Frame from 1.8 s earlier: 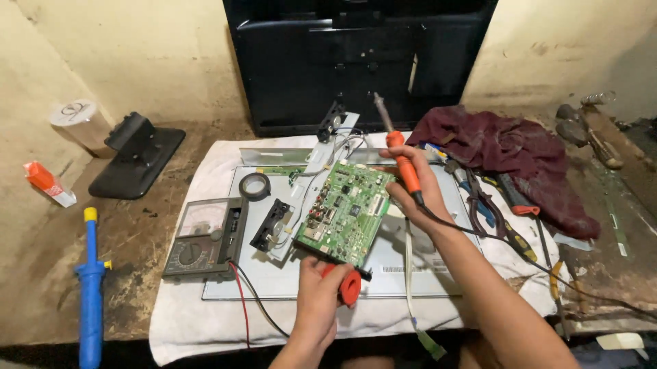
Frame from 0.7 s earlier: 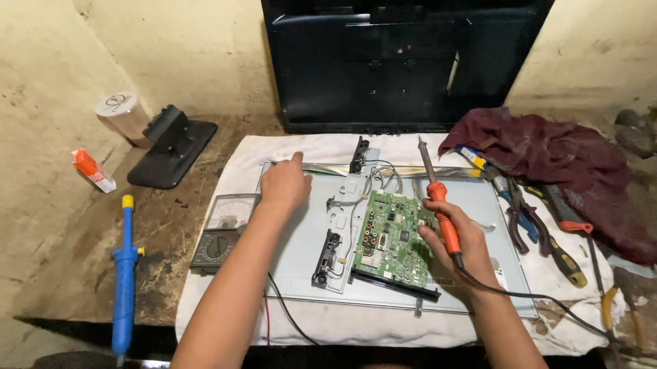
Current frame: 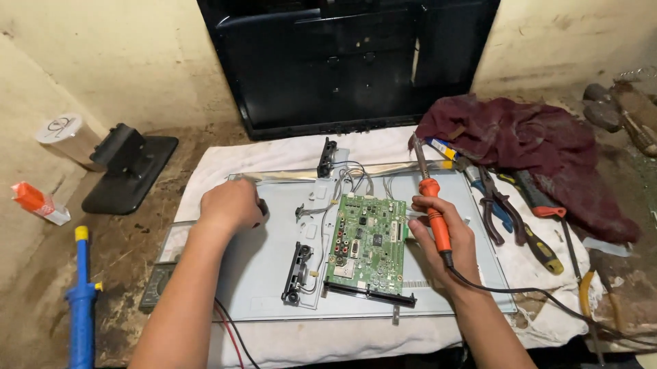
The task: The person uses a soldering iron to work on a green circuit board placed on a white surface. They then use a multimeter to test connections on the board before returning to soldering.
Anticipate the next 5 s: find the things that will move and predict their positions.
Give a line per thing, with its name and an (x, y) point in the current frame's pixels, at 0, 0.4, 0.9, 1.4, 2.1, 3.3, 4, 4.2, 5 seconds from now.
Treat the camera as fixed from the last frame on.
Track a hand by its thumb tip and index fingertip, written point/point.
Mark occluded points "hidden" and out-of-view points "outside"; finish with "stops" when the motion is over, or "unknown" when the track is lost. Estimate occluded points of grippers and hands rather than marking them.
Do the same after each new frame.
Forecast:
orange soldering iron: (429, 191) (427, 192) (383, 236) (383, 249) (368, 274) (407, 250) (522, 162) (502, 185) (485, 194)
red solder wire spool: hidden hidden (359, 288) (378, 305) (357, 342) (289, 268) (359, 198) hidden hidden
roll of black electrical tape: (260, 206) (277, 165) (272, 173) stops
left hand: (251, 217)/(251, 207) (277, 176)/(267, 161) (357, 271)/(329, 240) (410, 335)/(336, 284) (367, 336)/(344, 311) (290, 250)/(291, 256) (368, 193)/(366, 192) (377, 206)/(375, 206) (376, 213)/(374, 215)
right hand: (411, 222)/(416, 199) (416, 217)/(414, 200) (385, 275)/(385, 258) (387, 294)/(392, 268) (367, 311)/(368, 302) (379, 312)/(395, 269) (540, 160)/(539, 164) (527, 175)/(519, 184) (497, 172)/(499, 178)

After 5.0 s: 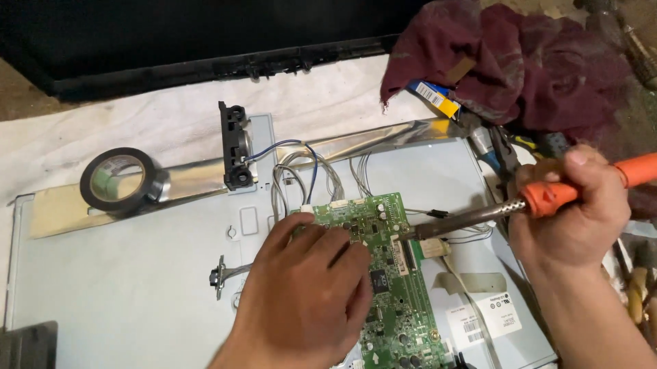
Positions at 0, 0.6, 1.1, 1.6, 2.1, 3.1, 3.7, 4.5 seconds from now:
orange soldering iron: (544, 198) (534, 209) (528, 210) (525, 208) (527, 208) (516, 205) (511, 202) (517, 205)
left hand: (368, 272)/(361, 271) (359, 278)/(363, 276) (355, 275)/(363, 278) (366, 278)/(359, 277) (368, 274)/(361, 276) (375, 283)/(364, 284) stops
right hand: (573, 161)/(573, 170) (560, 173)/(557, 195) (557, 174)/(559, 198) (548, 172)/(561, 197) (542, 175)/(555, 200) (534, 170)/(540, 193) (528, 171)/(535, 190) (532, 172)/(541, 194)

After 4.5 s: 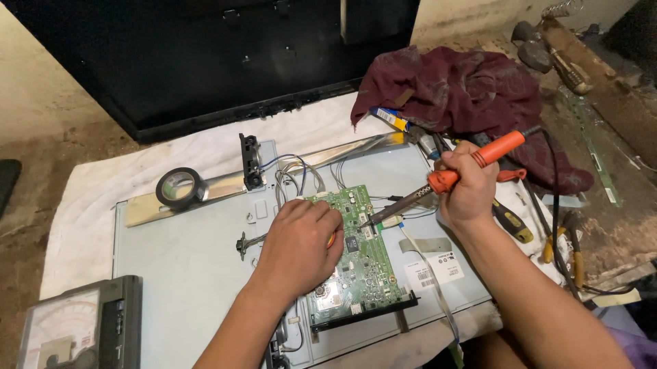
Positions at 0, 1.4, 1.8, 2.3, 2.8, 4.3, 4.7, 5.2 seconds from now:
orange soldering iron: (442, 180) (443, 181) (443, 181) (460, 194) (454, 200) stops
right hand: (448, 156)/(457, 171) (446, 157)/(454, 171) (448, 156)/(456, 169) (469, 168)/(476, 181) (466, 175)/(474, 192) (457, 172)/(464, 188) (460, 173)/(465, 189) (463, 172)/(469, 188)

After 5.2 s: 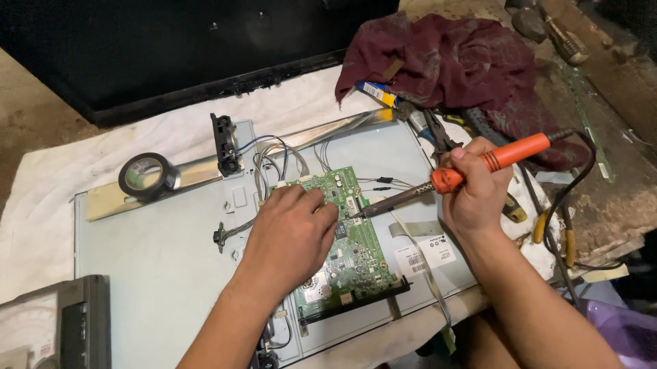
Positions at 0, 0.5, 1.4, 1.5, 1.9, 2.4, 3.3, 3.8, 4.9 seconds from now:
orange soldering iron: (447, 179) (448, 180) (445, 177) (445, 177) (446, 177) (445, 175) (452, 177) (466, 172) (484, 168)
left hand: (335, 221)/(327, 222) (335, 220)/(330, 218) (331, 223)/(329, 216) (330, 222)/(329, 217) (330, 224)/(328, 217) (324, 221)/(324, 212) (325, 221)/(325, 211) (301, 220)/(324, 206) (321, 239)/(348, 214)
right hand: (456, 151)/(463, 167) (457, 151)/(462, 167) (455, 151)/(460, 166) (455, 150)/(460, 165) (455, 149)/(462, 165) (454, 147)/(461, 163) (462, 147)/(469, 164) (483, 146)/(489, 161) (506, 144)/(509, 159)

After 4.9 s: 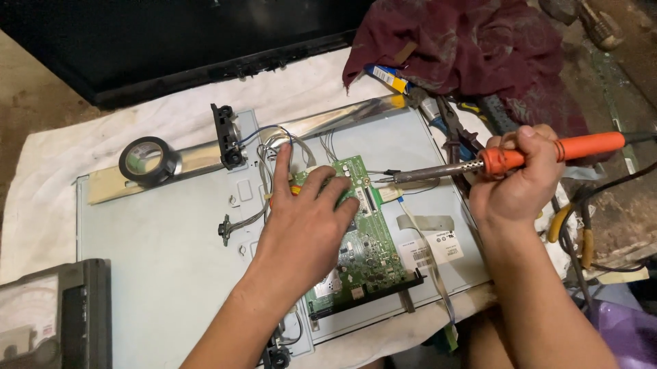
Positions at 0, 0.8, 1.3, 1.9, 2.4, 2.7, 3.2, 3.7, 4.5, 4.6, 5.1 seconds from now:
orange soldering iron: (499, 161) (494, 165) (469, 171) (464, 170) (467, 170) (465, 171) (462, 170) (629, 140) outside outside (652, 237)
left hand: (322, 230)/(352, 206) (322, 209)/(296, 162) (321, 206)/(287, 163) (316, 212)/(288, 166) (316, 212)/(289, 167) (315, 212)/(288, 167) (315, 211)/(289, 168) (314, 220)/(285, 172) stops
right hand: (525, 136)/(528, 152) (520, 137)/(523, 156) (490, 144)/(493, 158) (483, 142)/(491, 149) (486, 140)/(493, 154) (486, 141)/(494, 154) (479, 141)/(489, 160) outside outside (611, 164)/(641, 135) (574, 276)/(625, 231)

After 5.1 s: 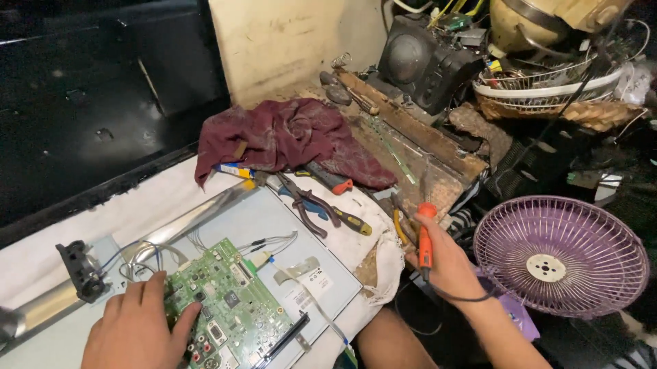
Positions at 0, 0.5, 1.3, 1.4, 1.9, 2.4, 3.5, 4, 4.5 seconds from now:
orange soldering iron: (426, 215) (448, 208) (333, 186) (315, 203) (306, 219) stops
left hand: (200, 302)/(161, 274) (200, 304)/(158, 278) (215, 312)/(162, 266) (216, 311)/(162, 267) (217, 307)/(165, 263) stops
right hand: (406, 259)/(414, 218) (429, 233)/(437, 217) (347, 172)/(337, 176) (324, 188)/(319, 195) (311, 203)/(312, 206) stops

